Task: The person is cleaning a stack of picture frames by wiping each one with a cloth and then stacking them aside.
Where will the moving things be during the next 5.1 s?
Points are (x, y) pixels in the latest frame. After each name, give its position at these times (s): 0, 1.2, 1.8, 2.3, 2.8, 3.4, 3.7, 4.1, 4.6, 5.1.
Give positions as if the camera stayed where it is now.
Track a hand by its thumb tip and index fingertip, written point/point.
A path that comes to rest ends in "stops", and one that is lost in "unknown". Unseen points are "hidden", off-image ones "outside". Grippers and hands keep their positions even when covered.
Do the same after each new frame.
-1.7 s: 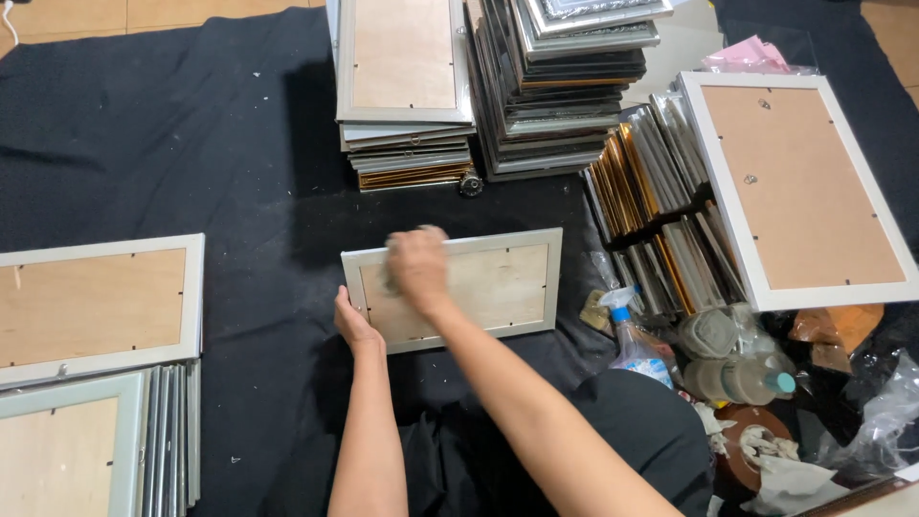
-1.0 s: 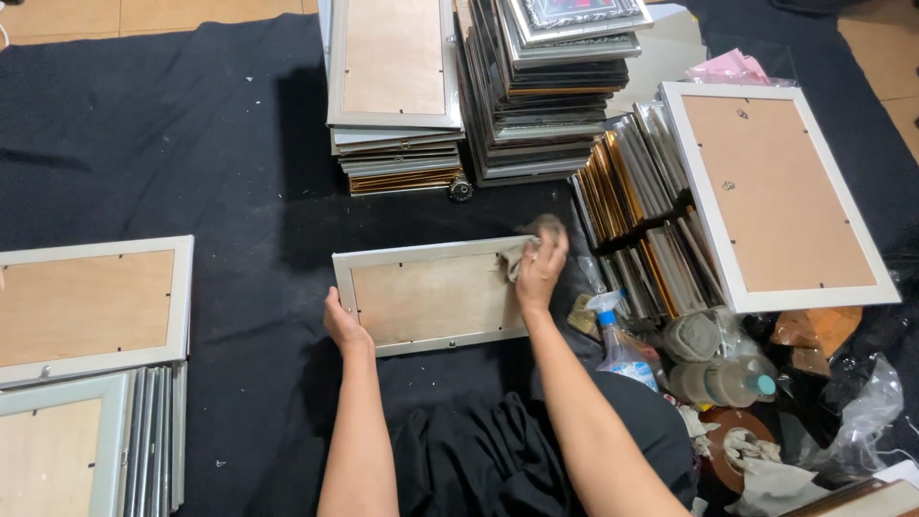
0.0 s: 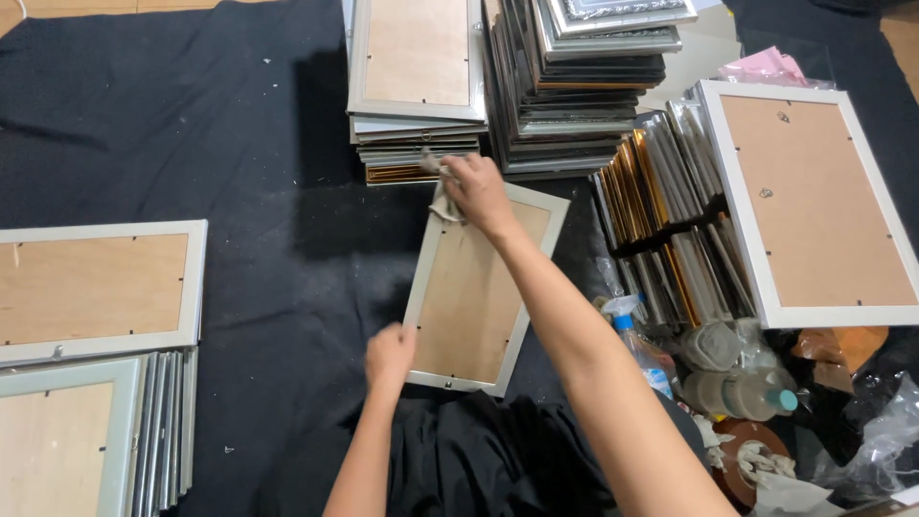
white picture frame with plywood back: (480, 287) (449, 308) (456, 308) (452, 309) (454, 311) (458, 308) (447, 308) (442, 295) (460, 300) (445, 302)
gray wiping cloth: (444, 190) (463, 219) (477, 224) (447, 230) (481, 228) (508, 229) (498, 306) (499, 288) (477, 249) (516, 250)
left hand: (411, 329)/(406, 345) (391, 265)/(395, 275) (396, 267)/(401, 274) (390, 270)/(392, 278) (389, 271)/(394, 279) (396, 268)/(407, 276) (383, 272)/(391, 279) (372, 295)/(378, 300) (430, 350)/(408, 355) (422, 346)/(399, 353)
right hand: (442, 181)/(439, 160) (471, 211)/(473, 198) (487, 211)/(494, 208) (454, 210)/(456, 203) (462, 214)/(458, 192) (506, 214)/(525, 202) (495, 289)/(511, 280) (491, 264)/(509, 272) (465, 234)/(485, 232) (518, 252)/(526, 257)

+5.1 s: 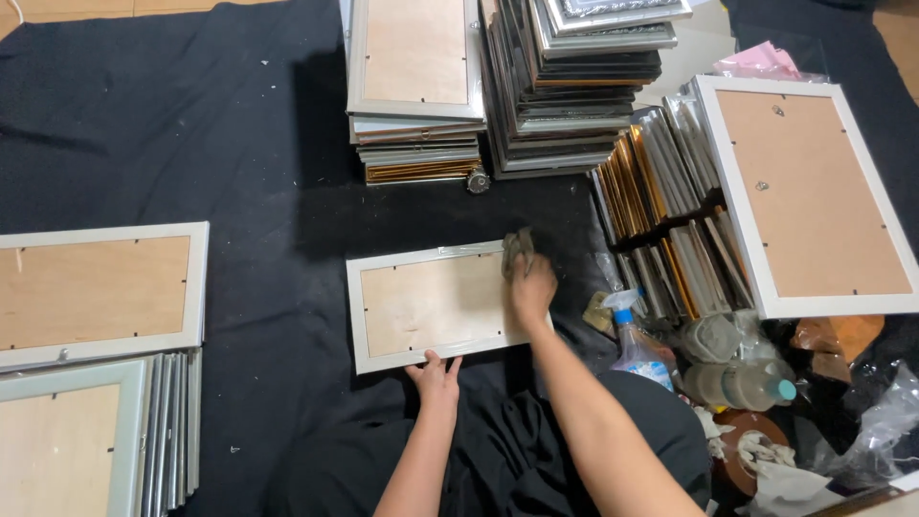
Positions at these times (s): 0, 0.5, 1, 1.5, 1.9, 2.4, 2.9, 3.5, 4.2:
gray wiping cloth: (517, 253) (428, 311) (429, 302) (469, 249) (516, 243) (488, 242) (449, 246) (469, 268) (457, 256)
left hand: (425, 350)/(401, 356) (421, 354)/(416, 365) (469, 324)/(447, 293) (496, 261)/(475, 251) (526, 253)/(498, 244) (507, 233)/(492, 238) (465, 250)/(445, 248) (499, 291)/(489, 261) (482, 258)/(482, 239)
right hand: (518, 255)/(527, 260) (462, 302)/(455, 289) (531, 282)/(537, 280) (547, 267)/(536, 274) (546, 265)/(540, 277) (552, 263)/(544, 278) (560, 262)/(551, 276) (556, 261)/(548, 275) (562, 260)/(556, 273)

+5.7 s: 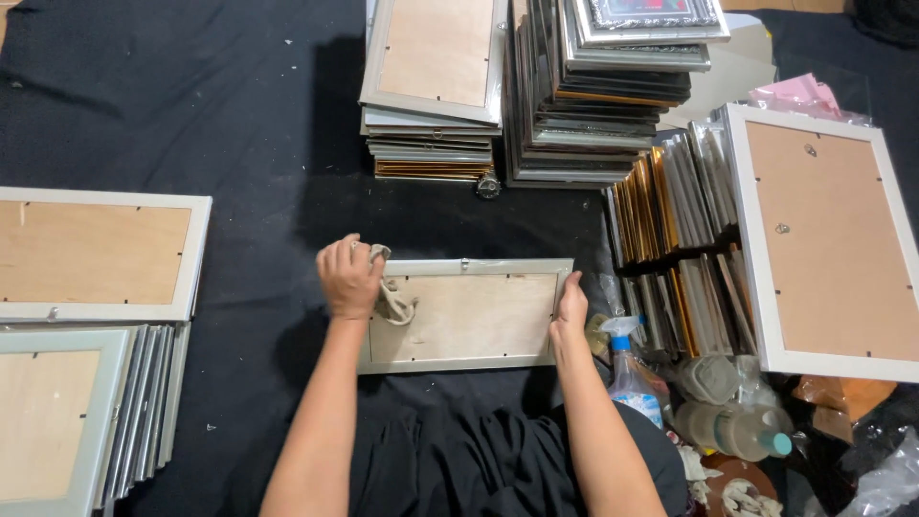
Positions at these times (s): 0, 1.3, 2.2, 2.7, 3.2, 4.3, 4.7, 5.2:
white picture frame with plywood back: (459, 316) (446, 312) (462, 299) (464, 298) (433, 278) (465, 318) stops
gray wiping cloth: (388, 287) (549, 262) (369, 243) (361, 290) (375, 206) (450, 231) (502, 232) (431, 213)
left hand: (383, 250)/(367, 249) (539, 270)/(543, 251) (366, 255)/(362, 228) (366, 287)/(349, 281) (387, 210)/(359, 202) (439, 223)/(431, 209) (489, 227)/(491, 213) (432, 221)/(429, 202)
right hand: (580, 269)/(568, 271) (568, 271)/(556, 270) (578, 273)/(561, 274) (583, 276)/(567, 276) (542, 320)/(539, 325) (533, 277)/(522, 279) (532, 278)/(517, 283) (527, 277)/(513, 282)

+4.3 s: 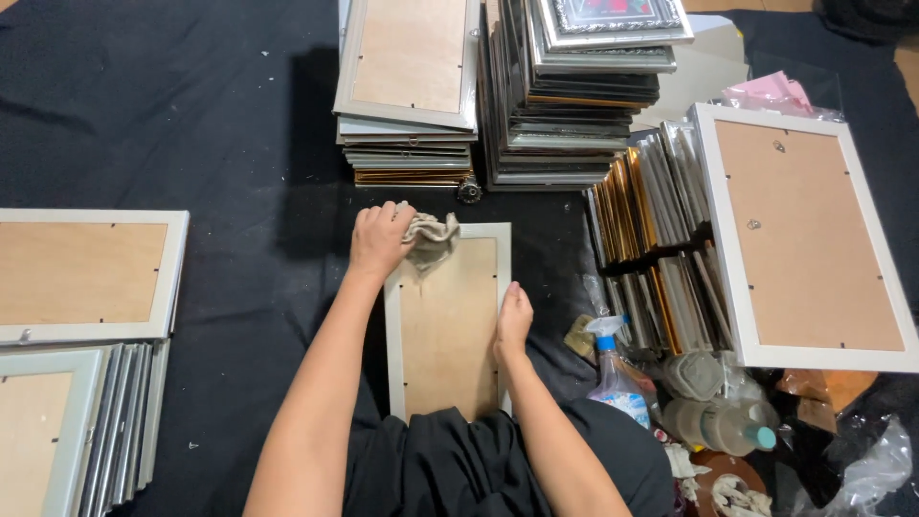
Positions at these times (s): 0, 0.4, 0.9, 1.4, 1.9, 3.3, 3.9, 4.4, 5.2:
white picture frame with plywood back: (448, 325) (447, 324) (444, 324) (444, 327) (434, 331) (462, 308) (411, 308) (421, 314) (424, 311)
gray wiping cloth: (429, 238) (481, 238) (409, 221) (471, 224) (493, 225) (395, 289) (425, 249) (519, 251) (488, 254)
left hand: (418, 231)/(409, 216) (468, 233)/(470, 219) (410, 228)/(406, 210) (465, 237)/(459, 218) (492, 226)/(479, 214) (405, 298)/(388, 299) (429, 254)/(404, 248) (518, 261)/(508, 246) (484, 263)/(475, 250)
right hand: (514, 282)/(503, 284) (514, 282)/(499, 288) (509, 282)/(495, 287) (507, 279)/(492, 290) (497, 282)/(485, 291) (527, 284)/(517, 282) (551, 279)/(547, 280) (536, 272)/(528, 269) (538, 277)/(529, 274)

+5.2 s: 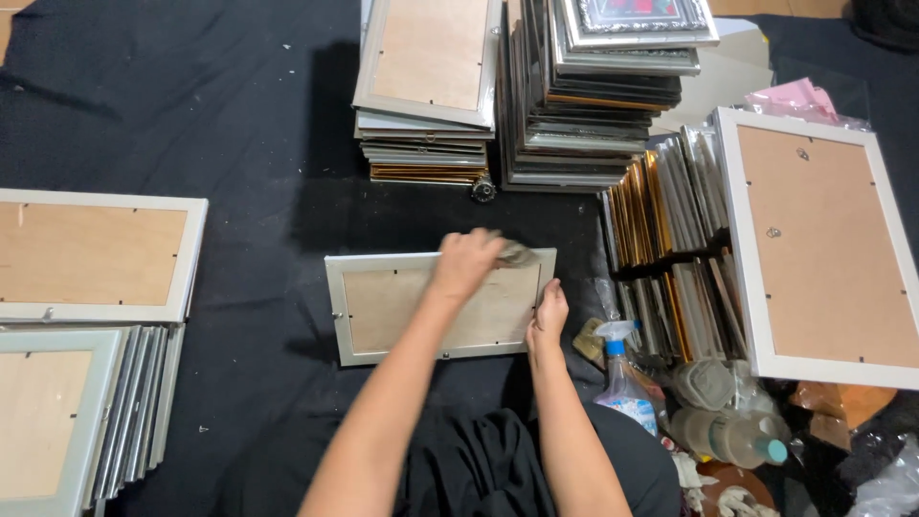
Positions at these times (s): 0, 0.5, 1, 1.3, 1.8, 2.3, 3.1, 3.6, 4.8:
white picture frame with plywood back: (441, 306) (441, 307) (445, 307) (443, 308) (445, 309) (426, 302) (463, 321) (453, 323) (475, 309)
gray wiping cloth: (508, 251) (457, 254) (403, 253) (350, 250) (343, 287) (381, 213) (421, 237) (456, 236) (435, 332)
left hand: (504, 261)/(496, 247) (455, 259)/(447, 248) (398, 263)/(395, 248) (352, 272)/(345, 251) (347, 292)/(330, 291) (385, 217)/(364, 217) (418, 226)/(405, 225) (463, 221)/(445, 217) (436, 338)/(413, 338)
right hand: (557, 276)/(548, 273) (556, 277)/(544, 275) (558, 275)/(548, 275) (557, 277)/(546, 277) (559, 277)/(551, 277) (557, 290)/(560, 287) (528, 279)/(517, 292) (518, 282)/(505, 298) (533, 274)/(523, 289)

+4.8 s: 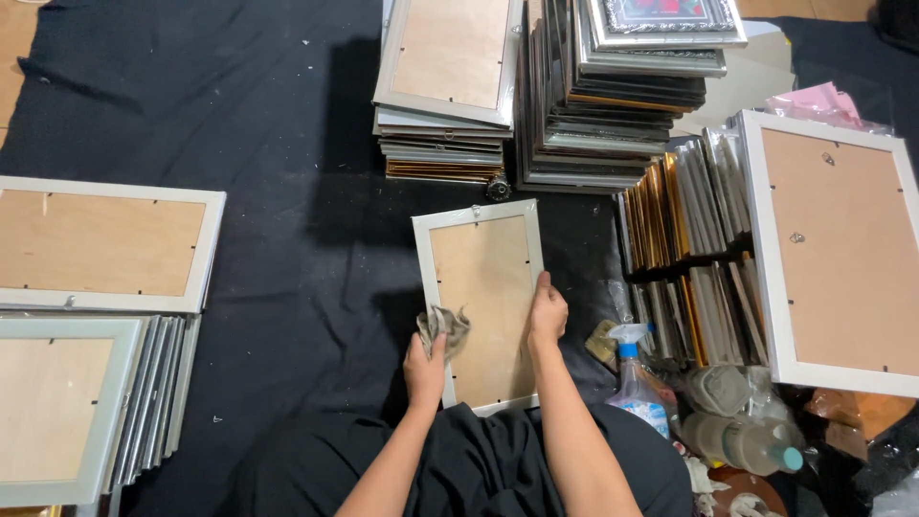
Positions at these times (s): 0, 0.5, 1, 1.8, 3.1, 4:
white picture frame with plywood back: (485, 306) (483, 297) (482, 301) (456, 298) (461, 299) (462, 313)
gray wiping cloth: (445, 329) (441, 277) (442, 329) (437, 278) (428, 266) (434, 267)
left hand: (446, 334)/(423, 334) (433, 259)/(421, 265) (435, 329)/(419, 329) (450, 260)/(421, 256) (445, 253)/(417, 247) (363, 267)/(343, 263)
right hand: (544, 272)/(533, 287) (546, 273)/(532, 282) (542, 274)/(529, 282) (563, 288)/(582, 294) (586, 265)/(579, 268) (449, 269)/(456, 260)

